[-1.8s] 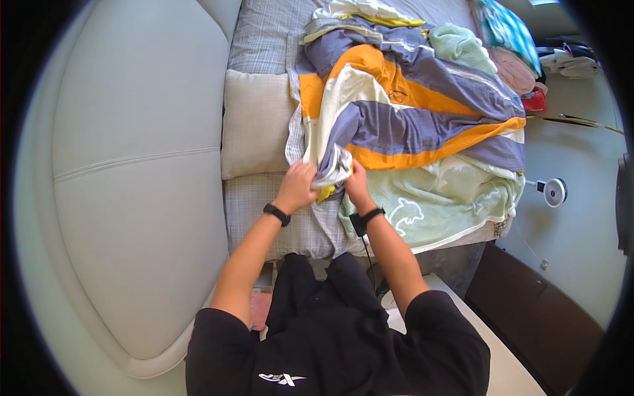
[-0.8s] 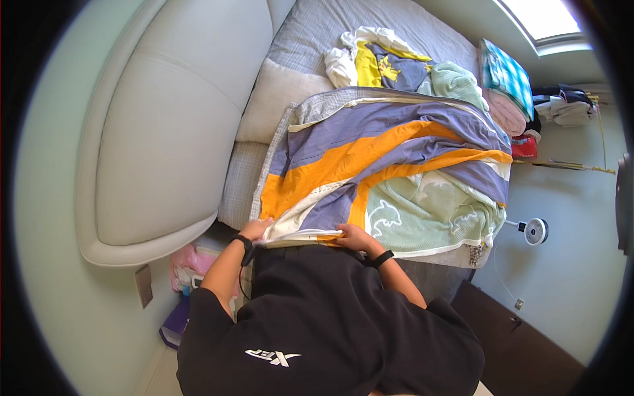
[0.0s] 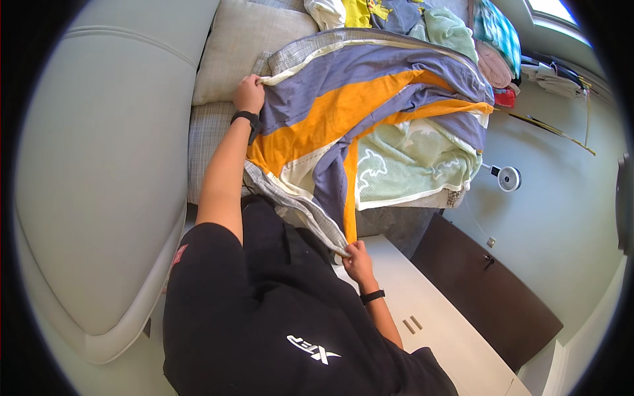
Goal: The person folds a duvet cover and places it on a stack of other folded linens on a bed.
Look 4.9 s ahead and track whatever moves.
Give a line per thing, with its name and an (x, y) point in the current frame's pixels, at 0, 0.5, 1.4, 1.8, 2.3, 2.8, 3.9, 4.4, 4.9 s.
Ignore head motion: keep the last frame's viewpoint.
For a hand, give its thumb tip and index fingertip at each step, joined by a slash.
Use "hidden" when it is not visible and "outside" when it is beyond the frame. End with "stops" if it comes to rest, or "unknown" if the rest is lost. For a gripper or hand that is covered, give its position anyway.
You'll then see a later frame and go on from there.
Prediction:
orange, purple and cream striped duvet cover: (352, 109) (364, 107) (345, 117) (334, 108) (336, 124) (346, 138) (473, 214) (459, 185) (460, 209)
left hand: (259, 79)/(258, 79) (276, 69)/(270, 68) (181, 120)/(178, 124) (163, 119)/(161, 127) (124, 138)/(118, 148) (144, 102)/(142, 114) (399, 237)/(403, 226) (365, 225)/(382, 223) (368, 215)/(375, 190)
right hand: (347, 257)/(348, 251) (344, 263)/(343, 258) (425, 237)/(423, 237) (350, 216)/(349, 213) (349, 196)/(350, 198) (347, 225)/(345, 224) (413, 231)/(422, 212) (364, 203)/(385, 173) (406, 222)/(411, 212)

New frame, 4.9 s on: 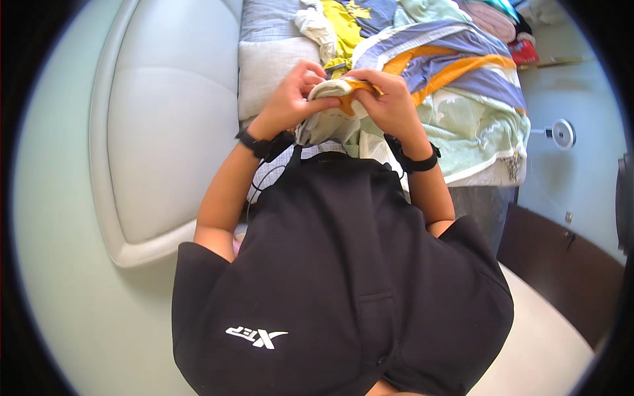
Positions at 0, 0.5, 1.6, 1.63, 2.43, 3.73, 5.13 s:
orange, purple and cream striped duvet cover: (416, 67) (420, 71) (452, 91) (451, 90) (449, 94) (385, 58) (446, 61)
left hand: (335, 104)/(330, 81) (325, 126)/(321, 118) (377, 150)/(385, 146) (378, 152)/(387, 149) (375, 139)/(373, 135) (241, 152)/(237, 160) (396, 175)/(392, 173)
right hand: (358, 88)/(351, 75) (479, 85)/(480, 73) (545, 149)/(545, 133) (544, 148)/(544, 133) (549, 149)/(546, 136) (209, 29)/(210, 22) (436, 219)/(433, 220)

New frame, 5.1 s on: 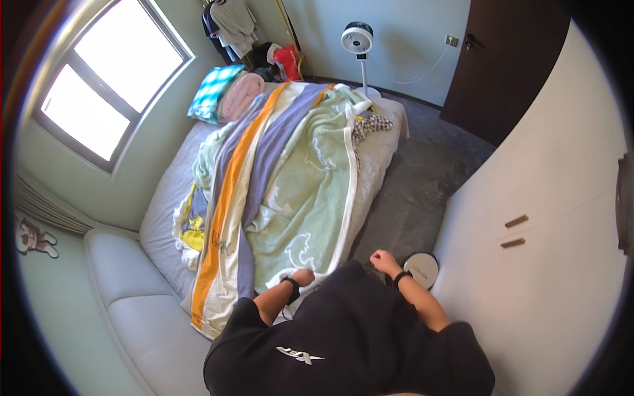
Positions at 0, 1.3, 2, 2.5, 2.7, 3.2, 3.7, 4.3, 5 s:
orange, purple and cream striped duvet cover: (243, 178) (243, 178) (243, 178) (243, 178) (243, 178) (243, 178) (280, 171) (276, 132) (299, 104)
left hand: (312, 278)/(311, 278) (382, 160)/(379, 164) (360, 77)/(360, 79) (390, 123)/(390, 130) (391, 116)/(393, 122) (334, 116)/(335, 119) (327, 121)/(335, 129) (321, 77)/(324, 78) (345, 80)/(349, 83)
right hand: (372, 256)/(373, 258) (443, 123)/(443, 125) (389, 82)/(391, 83) (345, 79)/(347, 81) (329, 78)/(331, 79) (304, 82)/(306, 83) (292, 89)/(291, 92) (294, 94)/(294, 97) (300, 76)/(298, 79)

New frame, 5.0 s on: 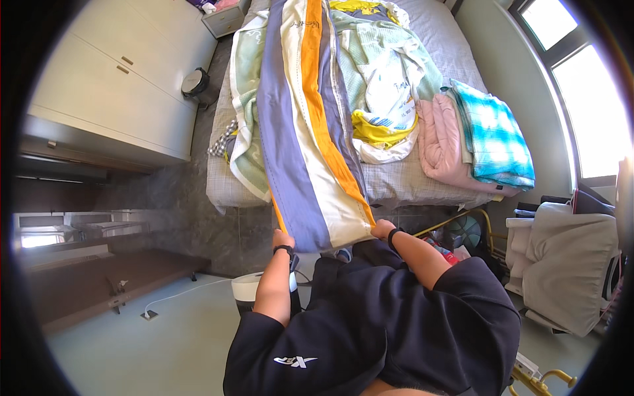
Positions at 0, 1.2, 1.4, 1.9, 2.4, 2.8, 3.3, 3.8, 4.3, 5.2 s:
orange, purple and cream striped duvet cover: (305, 124) (301, 58) (295, 59) (295, 59) (293, 68) (299, 54) (312, 41) (302, 92) (290, 110) (303, 113)
left hand: (287, 236)/(282, 233) (338, 157)/(317, 149) (322, 146)/(306, 142) (322, 147)/(296, 142) (318, 152)/(313, 156) (332, 141)/(330, 150) (355, 155)/(351, 162) (294, 190)/(284, 191) (282, 189)/(280, 188) (289, 199)/(287, 198)
right hand: (373, 230)/(377, 229) (324, 133)/(324, 135) (362, 117)/(362, 118) (381, 60)/(379, 53) (305, 78)/(311, 81) (301, 84)/(312, 84) (330, 64)/(328, 65) (358, 162)/(359, 159) (339, 130)/(343, 131) (354, 176)/(353, 175)

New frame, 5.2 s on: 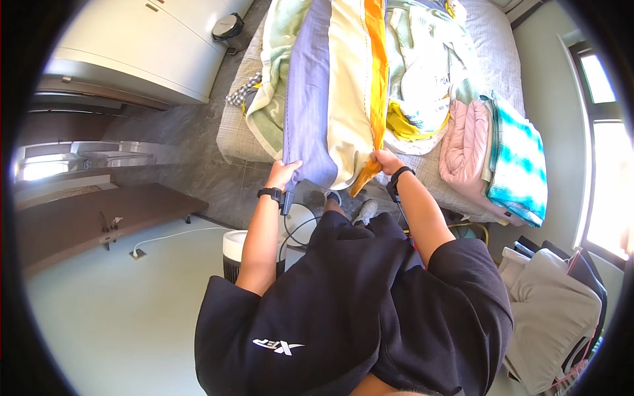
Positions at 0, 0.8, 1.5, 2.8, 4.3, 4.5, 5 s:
orange, purple and cream striped duvet cover: (337, 84) (348, 114) (335, 132) (376, 105) (368, 54) (368, 54) (357, 57)
left hand: (301, 164)/(299, 163) (305, 158)/(307, 160) (287, 183)/(287, 184) (187, 208)/(195, 188) (322, 104)/(317, 102) (309, 163)/(303, 164) (303, 160)/(299, 161)
right hand: (372, 158)/(371, 157) (391, 162)/(398, 159) (385, 192)/(380, 187) (514, 228)/(506, 223) (396, 106)/(400, 104) (384, 181)/(386, 184) (416, 140)/(422, 139)

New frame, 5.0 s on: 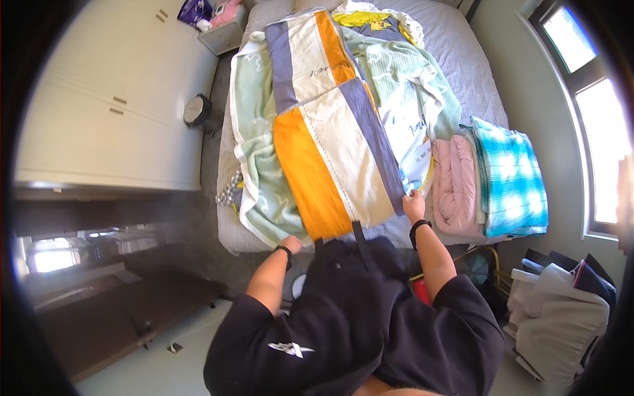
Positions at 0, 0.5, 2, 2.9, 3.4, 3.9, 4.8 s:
left hand: (302, 243)/(299, 243) (315, 231)/(313, 229) (317, 216)/(306, 206) (326, 216)/(325, 212) (224, 237)/(221, 241) (210, 240)/(213, 242) (182, 222)/(183, 227)
right hand: (405, 198)/(410, 194) (393, 191)/(400, 187) (403, 196)/(409, 201) (383, 234)/(395, 221) (322, 233)/(323, 235) (285, 222)/(287, 230) (234, 235)/(240, 238)

